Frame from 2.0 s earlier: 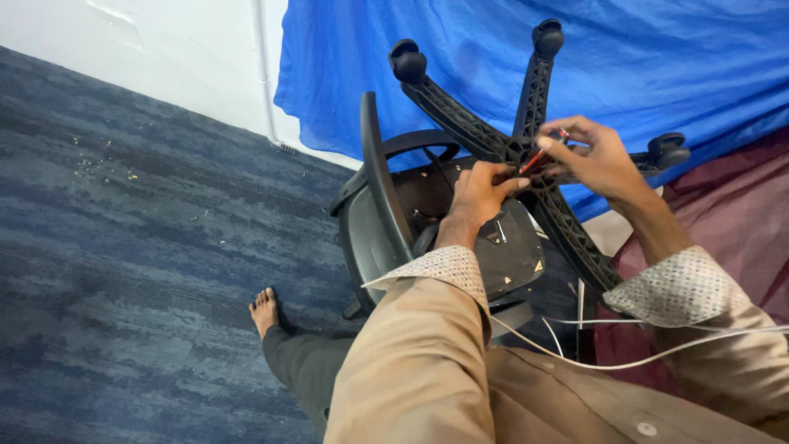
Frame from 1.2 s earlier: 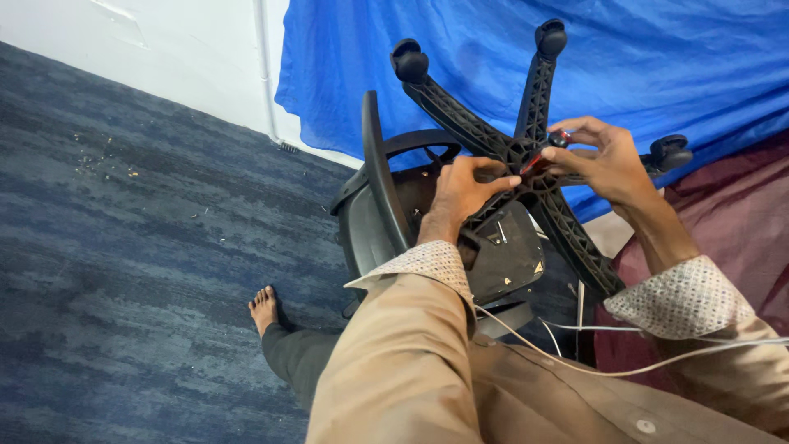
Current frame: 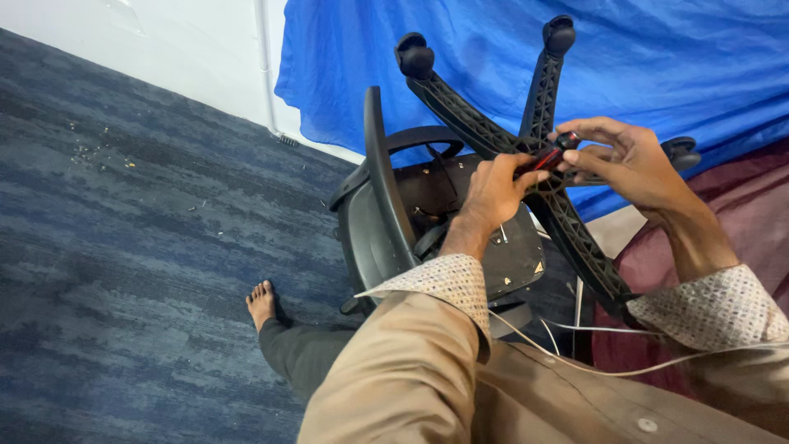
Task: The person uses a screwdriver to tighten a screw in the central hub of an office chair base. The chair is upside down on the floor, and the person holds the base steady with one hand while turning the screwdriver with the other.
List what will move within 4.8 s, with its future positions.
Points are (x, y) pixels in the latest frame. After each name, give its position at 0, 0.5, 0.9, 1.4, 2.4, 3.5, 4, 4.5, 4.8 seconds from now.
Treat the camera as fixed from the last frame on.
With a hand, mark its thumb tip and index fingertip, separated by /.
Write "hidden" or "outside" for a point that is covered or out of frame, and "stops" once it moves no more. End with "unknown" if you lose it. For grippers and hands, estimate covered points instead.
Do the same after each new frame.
red and black screwdriver: (550, 157) (552, 164) (553, 163) (555, 165) (542, 161) (549, 159) (545, 161) (541, 160) (533, 159)
left hand: (548, 173)/(535, 159) (545, 187)/(528, 170) (541, 192)/(526, 174) (540, 193)/(521, 176) (538, 193)/(522, 170) (533, 189)/(517, 172) (533, 191)/(515, 169) (533, 191)/(516, 170) (528, 179)/(516, 167)
right hand: (572, 157)/(564, 135) (575, 165)/(569, 136) (558, 151)/(575, 142) (561, 147)/(582, 154) (556, 154)/(567, 139) (546, 148)/(565, 139) (545, 141)/(559, 140) (545, 147)/(553, 142) (549, 153)/(545, 126)

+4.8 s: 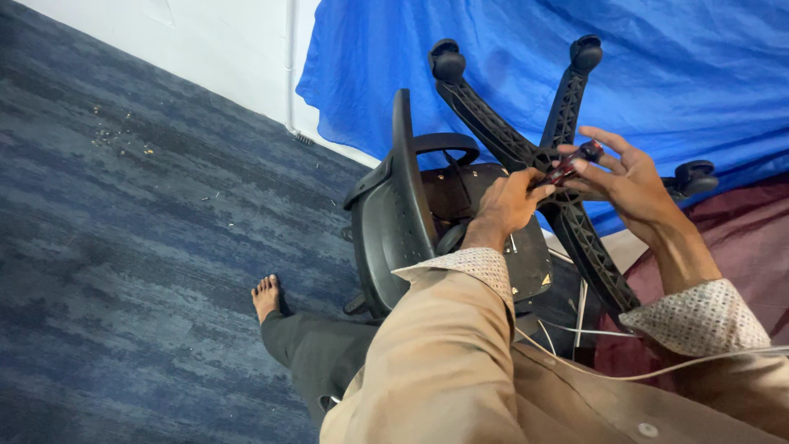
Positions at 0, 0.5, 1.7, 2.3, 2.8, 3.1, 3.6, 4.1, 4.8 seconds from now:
left hand: (555, 190)/(543, 177) (556, 184)/(545, 178) (565, 197)/(542, 179) (562, 199)/(540, 179) (567, 201)/(544, 182) (559, 186)/(545, 178) (557, 188)/(540, 178) (559, 186)/(543, 179) (558, 179)/(546, 174)
right hand: (582, 164)/(579, 138) (585, 167)/(585, 138) (576, 162)/(594, 146) (572, 158)/(593, 149) (574, 162)/(586, 150) (576, 160)/(576, 140) (572, 158)/(578, 140) (565, 158)/(570, 152) (574, 158)/(573, 135)

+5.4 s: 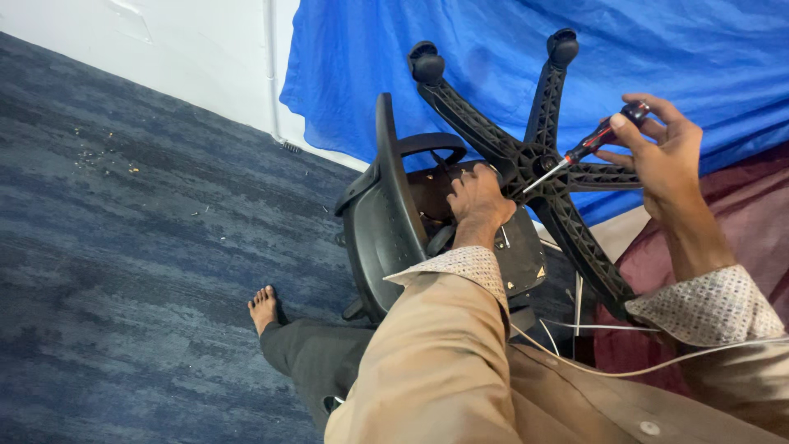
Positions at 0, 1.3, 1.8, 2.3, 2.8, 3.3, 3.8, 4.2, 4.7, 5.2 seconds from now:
red and black screwdriver: (594, 141) (545, 158) (547, 158) (550, 160) (550, 156) (547, 156) (546, 156) (544, 159) (550, 164) (552, 160)
left hand: (506, 208)/(480, 174) (541, 187)/(524, 169) (542, 189)/(525, 169) (537, 179)/(525, 169) (536, 177)/(526, 170) (529, 177)/(520, 164) (531, 180)/(523, 171) (534, 185)/(522, 170) (542, 189)/(523, 173) (546, 187)/(528, 170)
right hand: (615, 120)/(624, 99) (551, 148)/(566, 126) (558, 153)/(566, 132) (564, 151)/(567, 135) (559, 153)/(558, 130) (558, 151)/(555, 124) (553, 146)/(554, 127) (539, 139)/(566, 134) (546, 149)/(564, 142) (554, 147)/(568, 136)

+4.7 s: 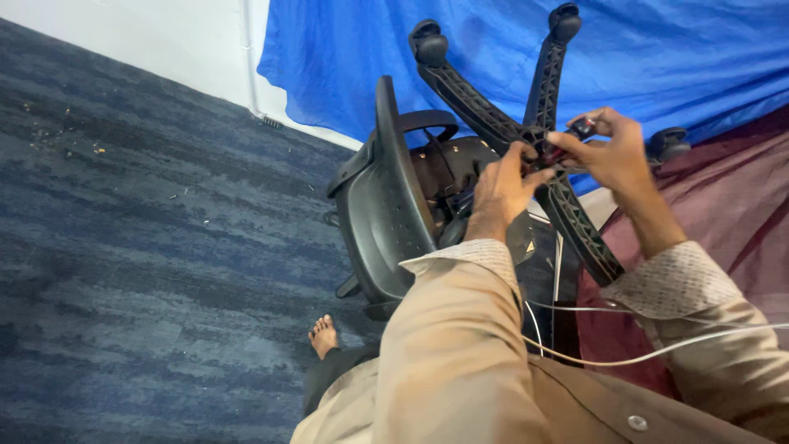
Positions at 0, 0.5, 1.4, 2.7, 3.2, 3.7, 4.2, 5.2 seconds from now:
red and black screwdriver: (558, 149) (560, 145) (550, 135) (552, 140) (553, 142) (552, 144) (550, 139) (551, 136)
left hand: (549, 173)/(529, 158) (553, 172)/(535, 155) (537, 154)/(528, 146) (540, 169)/(523, 154) (540, 170)/(525, 152) (543, 173)/(527, 154) (536, 164)/(523, 148) (532, 159)/(526, 149)
right hand: (556, 134)/(573, 127) (564, 133)/(577, 121) (561, 134)/(561, 104) (546, 128)/(560, 126) (549, 129)/(566, 120) (558, 132)/(566, 119) (556, 134)/(562, 112) (561, 131)/(560, 107)

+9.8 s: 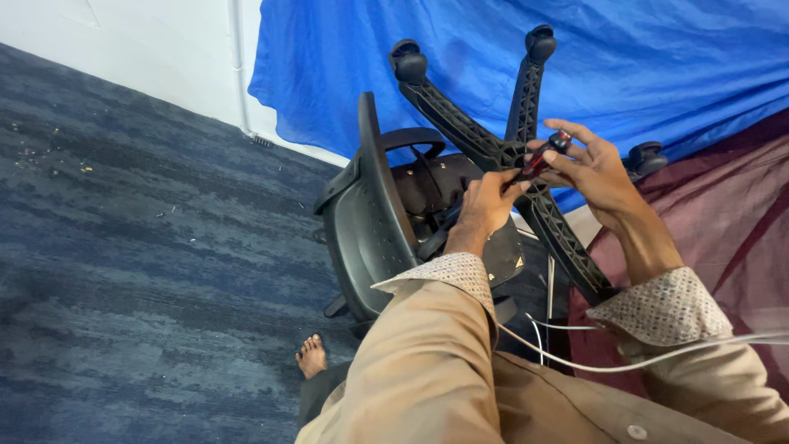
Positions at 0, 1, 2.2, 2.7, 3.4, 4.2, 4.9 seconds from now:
left hand: (529, 183)/(520, 168) (525, 182)/(517, 173) (533, 184)/(519, 167) (536, 189)/(525, 165) (539, 179)/(530, 155) (541, 188)/(518, 165) (540, 177)/(515, 162)
right hand: (548, 153)/(548, 128) (552, 143)/(552, 126) (552, 155)/(549, 132) (545, 155)/(552, 135) (549, 170)/(543, 156) (530, 151)/(552, 161) (528, 143)/(547, 139)

